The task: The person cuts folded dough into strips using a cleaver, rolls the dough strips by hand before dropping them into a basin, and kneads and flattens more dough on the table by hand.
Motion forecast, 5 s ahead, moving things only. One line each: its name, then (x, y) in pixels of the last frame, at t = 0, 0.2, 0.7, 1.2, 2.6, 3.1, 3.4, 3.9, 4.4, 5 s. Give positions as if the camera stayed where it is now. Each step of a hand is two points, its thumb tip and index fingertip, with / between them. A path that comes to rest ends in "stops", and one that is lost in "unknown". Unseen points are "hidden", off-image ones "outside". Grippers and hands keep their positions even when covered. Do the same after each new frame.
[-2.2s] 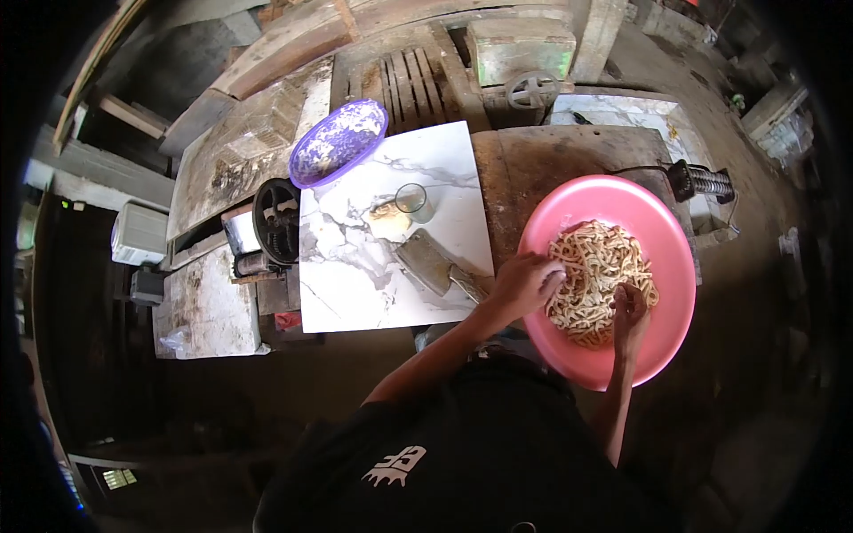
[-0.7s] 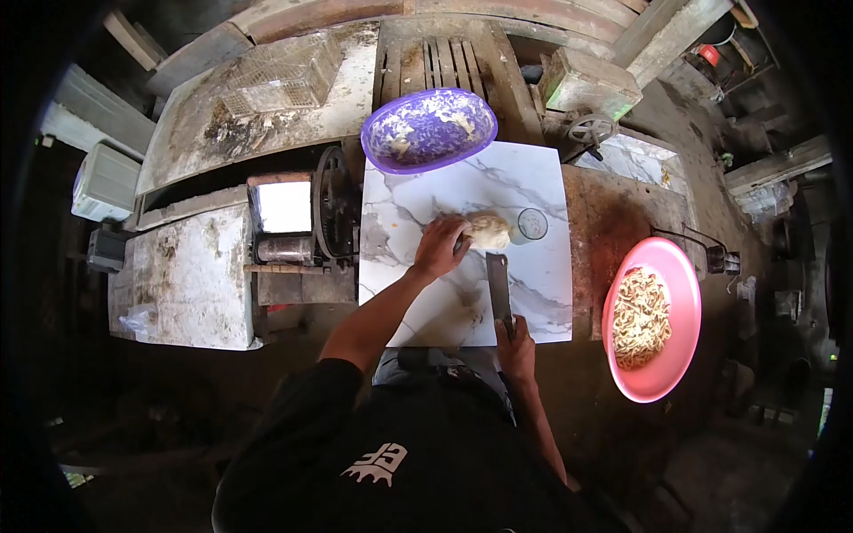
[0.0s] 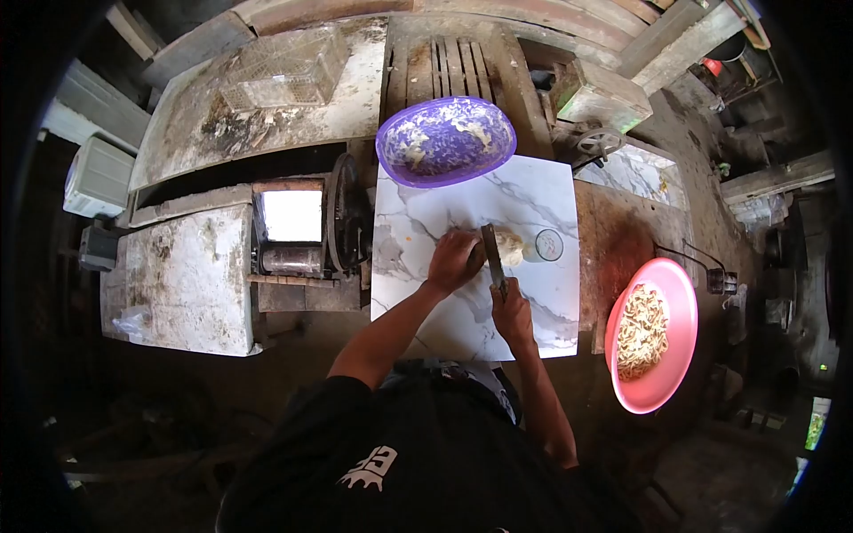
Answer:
metal cleaver: (494, 260) (491, 249) (489, 255) (533, 334) (558, 290) stops
small piece of dough: hidden hidden (471, 243) (476, 257) (547, 388) (556, 375) (519, 354) (478, 348) (484, 332) (483, 330)
left hand: (482, 251)/(478, 243) (481, 247)/(478, 239) (475, 252)/(474, 238) (482, 264)/(481, 244) (526, 362)/(556, 345) (555, 360)/(557, 360) (521, 348)/(525, 337) (469, 322)/(474, 352) (480, 321)/(485, 315) (473, 302)/(465, 322)
right hand: (493, 287)/(503, 286) (492, 279)/(502, 277) (488, 286)/(501, 279) (531, 356)/(532, 364) (550, 373)/(552, 355) (593, 311)/(576, 338) (536, 344)/(514, 338) (476, 365)/(481, 335) (486, 335)/(489, 320) (487, 332)/(485, 319)

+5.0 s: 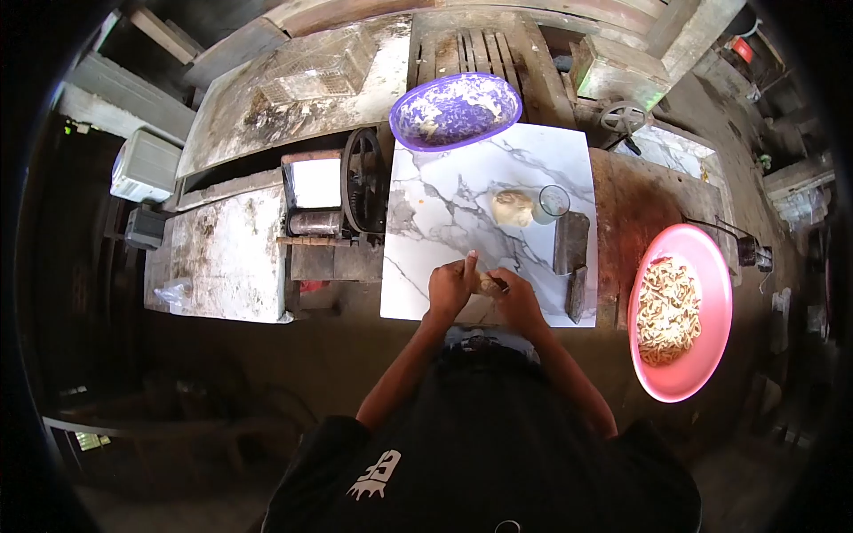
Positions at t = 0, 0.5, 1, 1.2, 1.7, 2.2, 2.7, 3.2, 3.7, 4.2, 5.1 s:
small piece of dough: (485, 284) (497, 271) (497, 263) (503, 265) (465, 264) (465, 259) (465, 254) (459, 254) (452, 253) (459, 252) (463, 249)
left hand: (472, 254)/(468, 277) (491, 288)/(493, 259) (489, 279)/(487, 253) (494, 275)/(494, 255) (446, 275)/(457, 262) (453, 292)/(456, 259) (443, 270)/(453, 245) (461, 308)/(458, 265) (452, 255)/(450, 228) (442, 236)/(430, 209) (466, 281)/(460, 254)
right hand: (488, 286)/(488, 273) (512, 275)/(507, 253) (507, 283)/(503, 261) (509, 273)/(508, 253) (475, 272)/(474, 264) (464, 291)/(463, 256) (480, 263)/(478, 245) (441, 274)/(459, 247) (468, 278)/(465, 251) (475, 263)/(474, 241) (478, 244)/(480, 227)

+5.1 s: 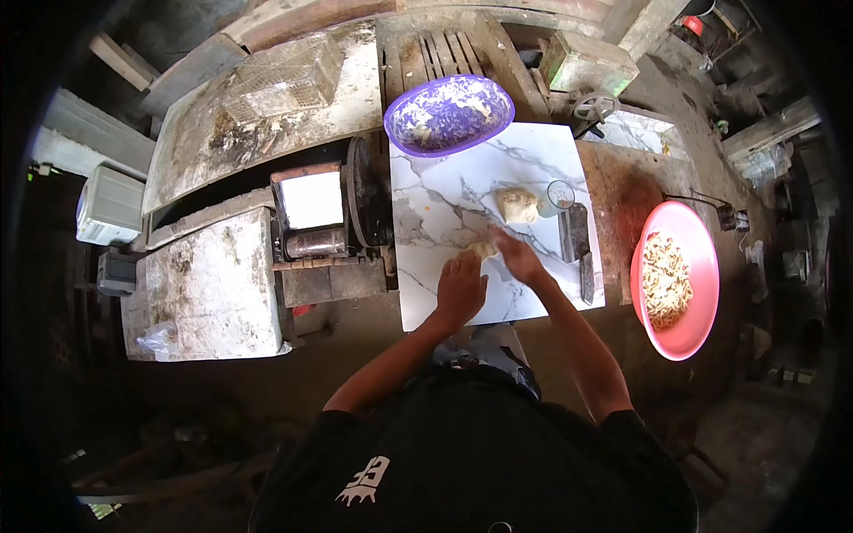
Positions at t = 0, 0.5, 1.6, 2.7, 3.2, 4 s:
left hand: (488, 282)/(478, 256) (476, 279)/(472, 244) (521, 282)/(485, 258) (511, 278)/(469, 266) stops
right hand: (495, 245)/(492, 227) (499, 278)/(493, 251) (482, 244)/(484, 232) (458, 256)/(471, 238) (452, 250)/(478, 248) (446, 244)/(464, 245)

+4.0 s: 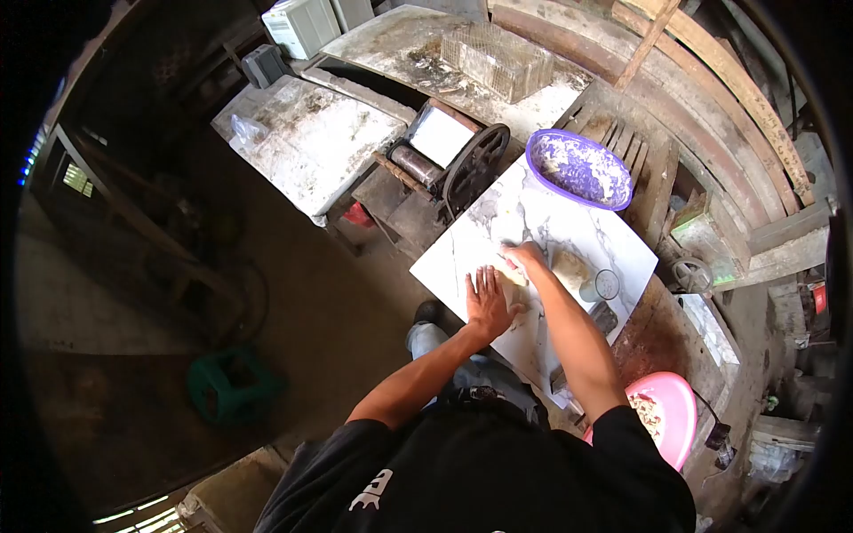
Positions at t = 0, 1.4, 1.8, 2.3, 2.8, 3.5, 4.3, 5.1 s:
left hand: (519, 307)/(493, 270) (532, 322)/(517, 281) (529, 325)/(518, 284) (522, 315)/(508, 272) (541, 326)/(532, 290) (533, 322)/(525, 282) (529, 326)/(518, 285) (518, 316)/(508, 275)
right hand: (497, 250)/(509, 263) (515, 260)/(532, 274) (508, 256)/(526, 259) (529, 257)/(540, 274) (519, 260)/(532, 279) (526, 272)/(536, 293) (524, 262)/(536, 279) (525, 281)/(548, 286)

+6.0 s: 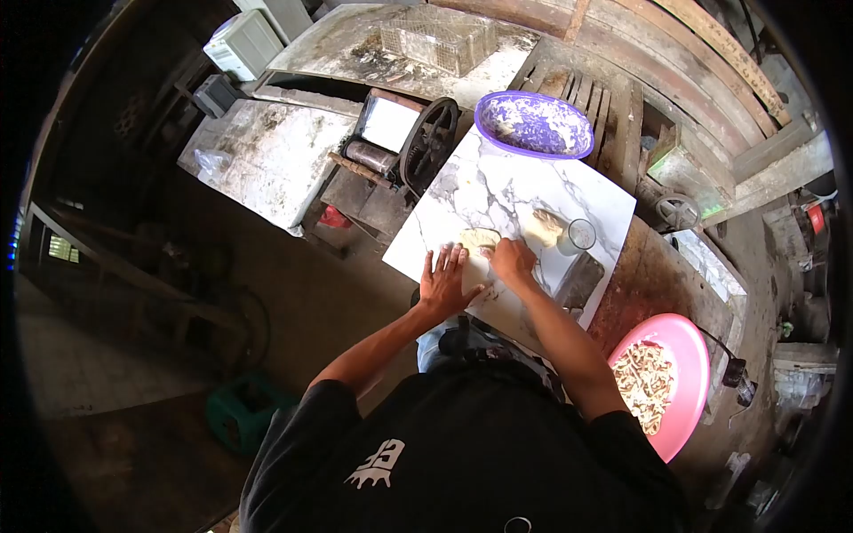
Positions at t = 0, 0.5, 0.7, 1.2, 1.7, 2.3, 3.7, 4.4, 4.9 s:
left hand: (481, 286)/(462, 249) (483, 292)/(459, 254) (479, 281)/(458, 246) (500, 292)/(485, 255) (478, 284)/(465, 250) (480, 269)/(470, 235) (468, 253)/(477, 221) (471, 258)/(484, 230) (482, 286)/(498, 251)
right hand: (483, 252)/(501, 253) (477, 257)/(494, 261) (496, 229)/(511, 242) (498, 253)/(515, 267) (498, 251)/(517, 268) (486, 235)/(505, 245) (503, 237)/(501, 256) (542, 283)/(561, 278) (561, 322)/(582, 321)

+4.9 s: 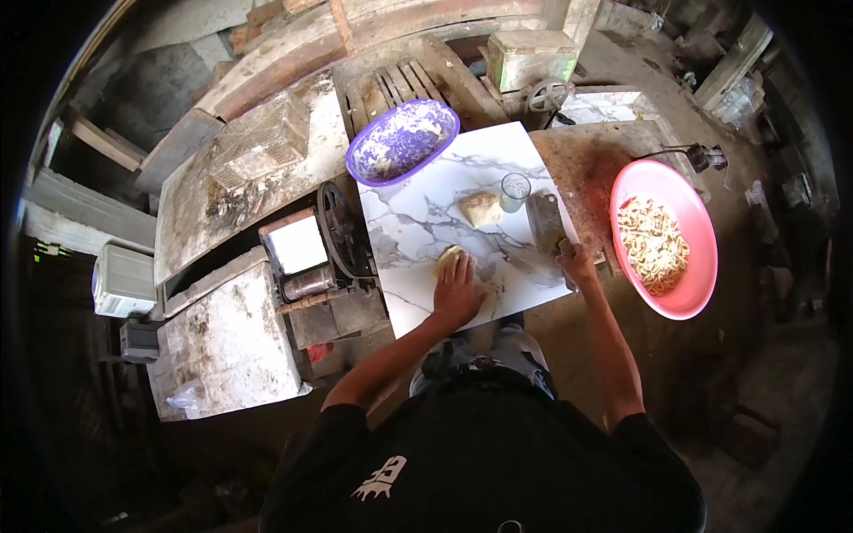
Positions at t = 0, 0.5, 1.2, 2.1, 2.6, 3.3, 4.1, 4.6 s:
metal cleaver: (549, 229) (523, 279) (475, 255) (505, 278) (466, 253) (496, 282) (473, 271) (470, 271)
left hand: (486, 292)/(471, 257) (482, 281)/(472, 262) (463, 265)/(459, 252) (461, 259)/(459, 251) (458, 264)/(454, 256) stops
right hand: (558, 257)/(570, 240) (539, 310)/(546, 300) (492, 286)/(496, 272) (525, 318)/(530, 303) (483, 283)/(490, 273) (524, 321)/(526, 304) (499, 302)/(506, 291) (495, 303)/(501, 291)

